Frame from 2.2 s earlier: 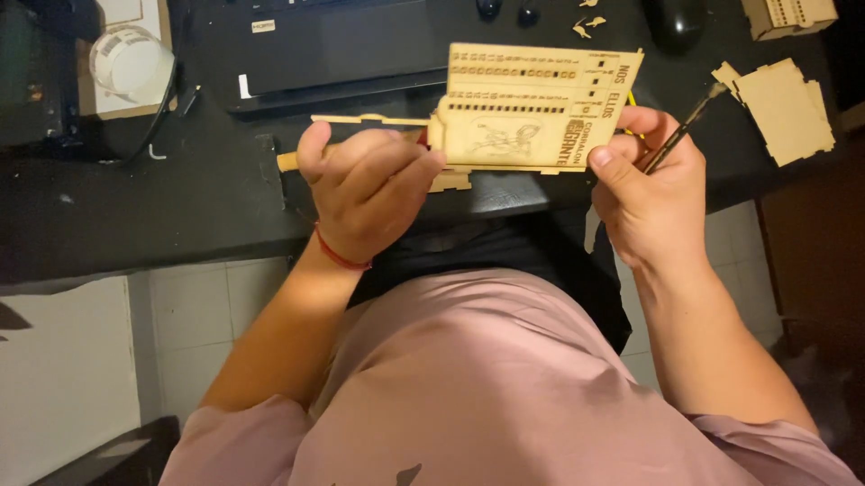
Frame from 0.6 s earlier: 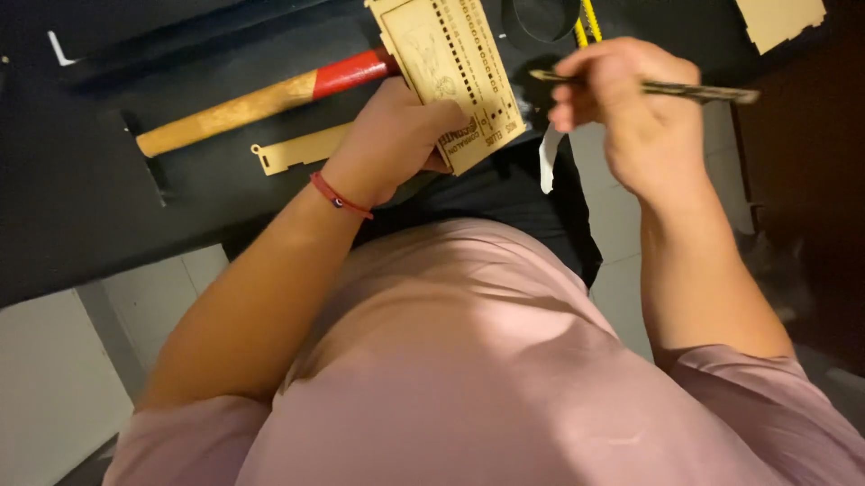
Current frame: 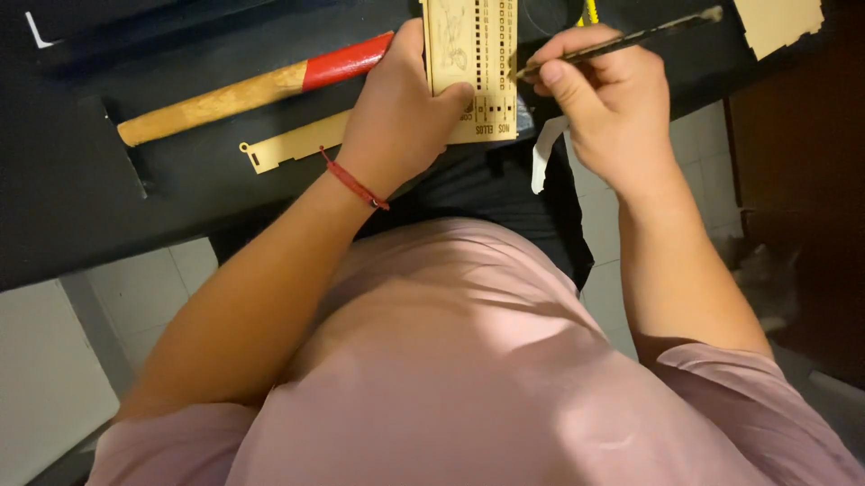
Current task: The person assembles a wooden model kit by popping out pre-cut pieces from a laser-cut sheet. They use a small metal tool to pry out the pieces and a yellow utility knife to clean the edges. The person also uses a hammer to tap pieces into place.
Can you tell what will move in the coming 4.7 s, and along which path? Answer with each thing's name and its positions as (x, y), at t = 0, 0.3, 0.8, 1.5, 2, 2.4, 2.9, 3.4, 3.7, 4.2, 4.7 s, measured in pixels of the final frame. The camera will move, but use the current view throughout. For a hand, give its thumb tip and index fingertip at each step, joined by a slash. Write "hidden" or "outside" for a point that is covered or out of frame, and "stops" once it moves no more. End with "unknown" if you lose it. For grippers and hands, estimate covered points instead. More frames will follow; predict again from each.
thin black brush-like tool with metal tip: (619, 43) (596, 55) (609, 40) (592, 24) (598, 30) (594, 32) (620, 12) outside outside outside outside
right hand: (547, 61)/(541, 62) (530, 70)/(525, 75) (536, 57)/(537, 58) (526, 44)/(522, 51) (532, 44)/(527, 50) (528, 44)/(524, 51) (540, 25)/(541, 30) (549, 6)/(550, 11) (525, 16)/(524, 26) (536, 9)/(536, 11) (522, 12)/(523, 17)

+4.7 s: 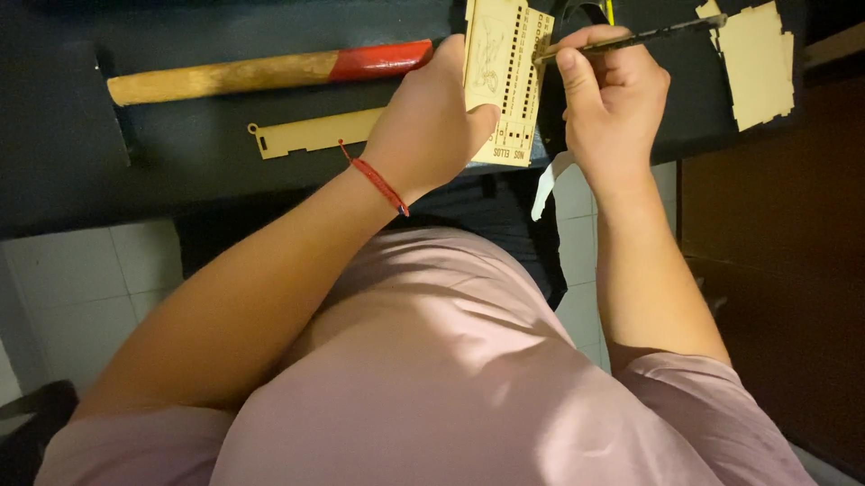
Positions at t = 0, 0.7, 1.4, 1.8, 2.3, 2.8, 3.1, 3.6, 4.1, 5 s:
thin black brush-like tool with metal tip: (630, 40) (650, 42) (627, 35) (632, 37) (647, 26) (661, 25) (630, 16) (661, 4) outside outside
left hand: (485, 110)/(474, 74) (487, 109)/(472, 73) (485, 110)/(471, 78) (486, 110)/(470, 80) (485, 108)/(470, 79) (484, 110)/(469, 84) (485, 109)/(470, 78) (482, 111)/(464, 90) stops
right hand: (566, 46)/(564, 50) (580, 44)/(574, 49) (565, 41)/(563, 46) (570, 39)/(566, 46) (579, 31)/(576, 33) (587, 21)/(588, 22) (568, 27)/(563, 31) (583, 12)/(579, 15) (582, 8)/(577, 11) outside/(572, 2)

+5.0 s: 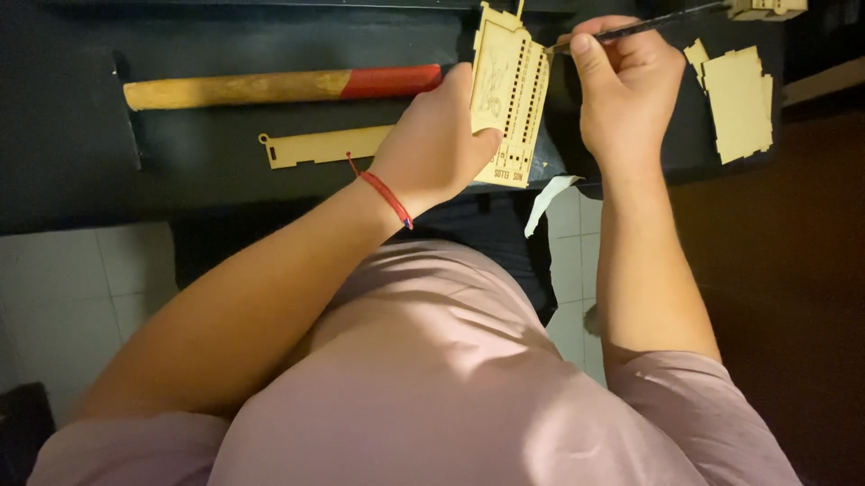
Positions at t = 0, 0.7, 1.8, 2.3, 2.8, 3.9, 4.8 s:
engraved wooden panel with rows of holes: (510, 103) (513, 101) (467, 161) (454, 173) (452, 178) (465, 180) (507, 208)
thin black brush-like tool with metal tip: (641, 26) (752, 26) (528, 149) (511, 183) (501, 166) (532, 162) (560, 233)
T-shaped wooden scrap with long thin arm: (520, 8) (524, 6) hidden hidden hidden hidden (533, 128)
left hand: (487, 129)/(468, 114) (490, 130)/(475, 111) (453, 184)/(445, 160) (444, 190)/(433, 168) (441, 200)/(432, 179) (449, 199)/(441, 173) (485, 189)/(442, 208)
right hand: (579, 31)/(575, 35) (709, 12)/(701, 21) (507, 146)/(491, 129) (489, 189)/(479, 184) (493, 133)/(506, 144) (509, 156)/(505, 160) (496, 211)/(490, 213)

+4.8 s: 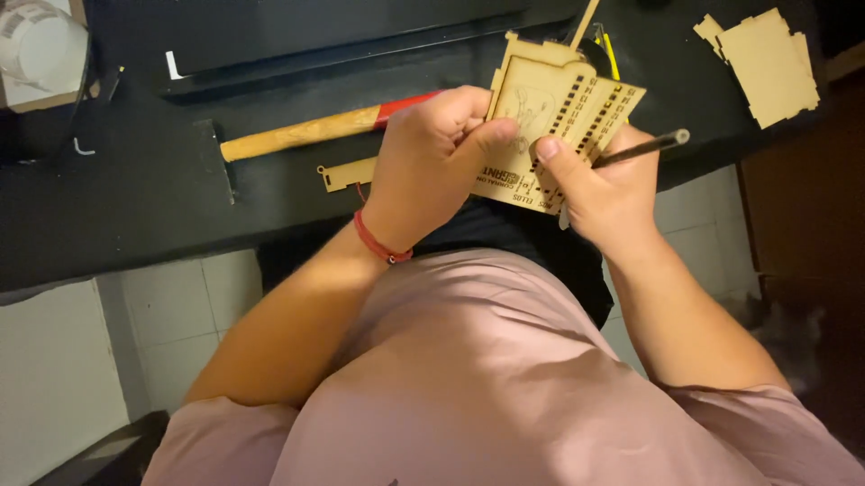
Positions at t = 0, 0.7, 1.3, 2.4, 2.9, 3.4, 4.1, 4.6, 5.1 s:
engraved wooden panel with rows of holes: (554, 132) (616, 111) (739, 26) (614, 97) (607, 111) (617, 113) (608, 206) (640, 177) (590, 195)
thin black brush-like tool with metal tip: (629, 153) (605, 230) outside (758, 111) (772, 111) (782, 109) hidden hidden (746, 165)
T-shaped wooden scrap with long thin arm: (584, 27) (529, 229) (508, 224) (529, 267) (531, 274) (530, 274) (686, 28) outside (687, 45)
left hand: (515, 120)/(475, 145) (513, 147)/(528, 86) (555, 166)/(548, 190) (544, 91)/(534, 108) (528, 85)/(493, 134) (520, 73)/(551, 104) (484, 154)/(513, 126) (538, 146)/(531, 157) (545, 139)/(527, 154)
right hand: (546, 136)/(546, 136) (624, 108)/(630, 126) outside (597, 146)/(583, 81) (604, 154)/(587, 68) (614, 149)/(587, 67) (668, 150)/(608, 166) (790, 123)/(805, 104) (598, 187)/(613, 126)

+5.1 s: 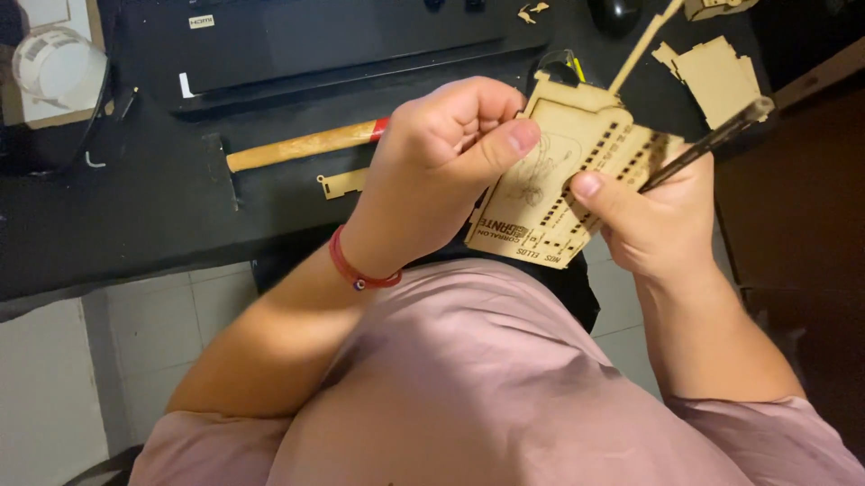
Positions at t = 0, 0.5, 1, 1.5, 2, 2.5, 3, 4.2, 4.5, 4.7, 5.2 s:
engraved wooden panel with rows of holes: (568, 182) (571, 192) (568, 184) (565, 193) (563, 201) (559, 187) (770, 215) (809, 231) (746, 167) (707, 119) (517, 175)
thin black brush-like tool with metal tip: (696, 151) (722, 150) (690, 202) (672, 206) (697, 149) (693, 136) hidden hidden outside (826, 99) (616, 120)
T-shaped wooden scrap with long thin arm: (638, 51) (641, 61) (632, 78) (600, 86) (574, 133) (360, 46) (542, 89) (675, 6) (657, 22) stops
thin wooden edge strip: hidden hidden hidden hidden hidden (489, 176) (749, 188) (771, 209) (718, 151) (667, 94) (460, 165)
left hand: (526, 132)/(512, 146) (529, 142)/(523, 154) (520, 135)/(490, 152) (564, 152)/(549, 144) (562, 139)/(525, 169) (442, 113)/(436, 131) (529, 153)/(495, 171) (648, 4)/(655, 20) unknown
right hand: (575, 176)/(585, 126) (586, 173)/(573, 118) (567, 174)/(561, 151) (559, 180)/(567, 186) (568, 175)/(554, 156) (569, 161)/(566, 139) (839, 209)/(824, 178) (855, 223)/(847, 198) (785, 157)/(780, 153) (737, 95)/(719, 70) (524, 152)/(521, 135)

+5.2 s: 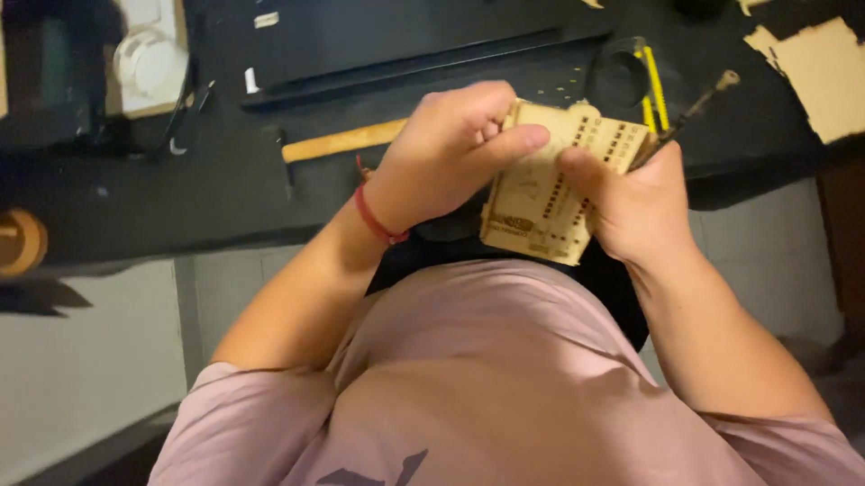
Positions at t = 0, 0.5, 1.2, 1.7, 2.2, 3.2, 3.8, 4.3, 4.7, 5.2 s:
engraved wooden panel with rows of holes: (557, 182) (537, 231) (539, 199) (577, 206) (594, 213) (615, 181) (690, 174) (577, 116) (345, 122) (390, 125)
thin black brush-like tool with metal tip: (679, 127) (648, 229) (652, 153) (702, 163) (717, 143) (754, 135) (845, 154) (690, 184) hidden hidden
thin wooden edge strip: (497, 169) (493, 175) (487, 181) (520, 193) (527, 214) (522, 174) (547, 99) (503, 128) stops
left hand: (547, 137)/(490, 148) (471, 235)/(419, 233) (509, 208)/(491, 205) (552, 150)/(533, 165) (578, 168)/(545, 180) (596, 129)/(567, 141) (535, 108)/(512, 112) (528, 229)/(539, 185) (316, 159)/(306, 96) (338, 141)/(353, 101)
right hand: (568, 158)/(570, 138) (563, 218)/(575, 202) (557, 177)/(558, 171) (584, 168)/(594, 145) (603, 182)/(593, 160) (631, 161)/(621, 132) (753, 150)/(738, 104) (643, 143)/(604, 152) (677, 136)/(686, 88) (659, 115)/(666, 90)

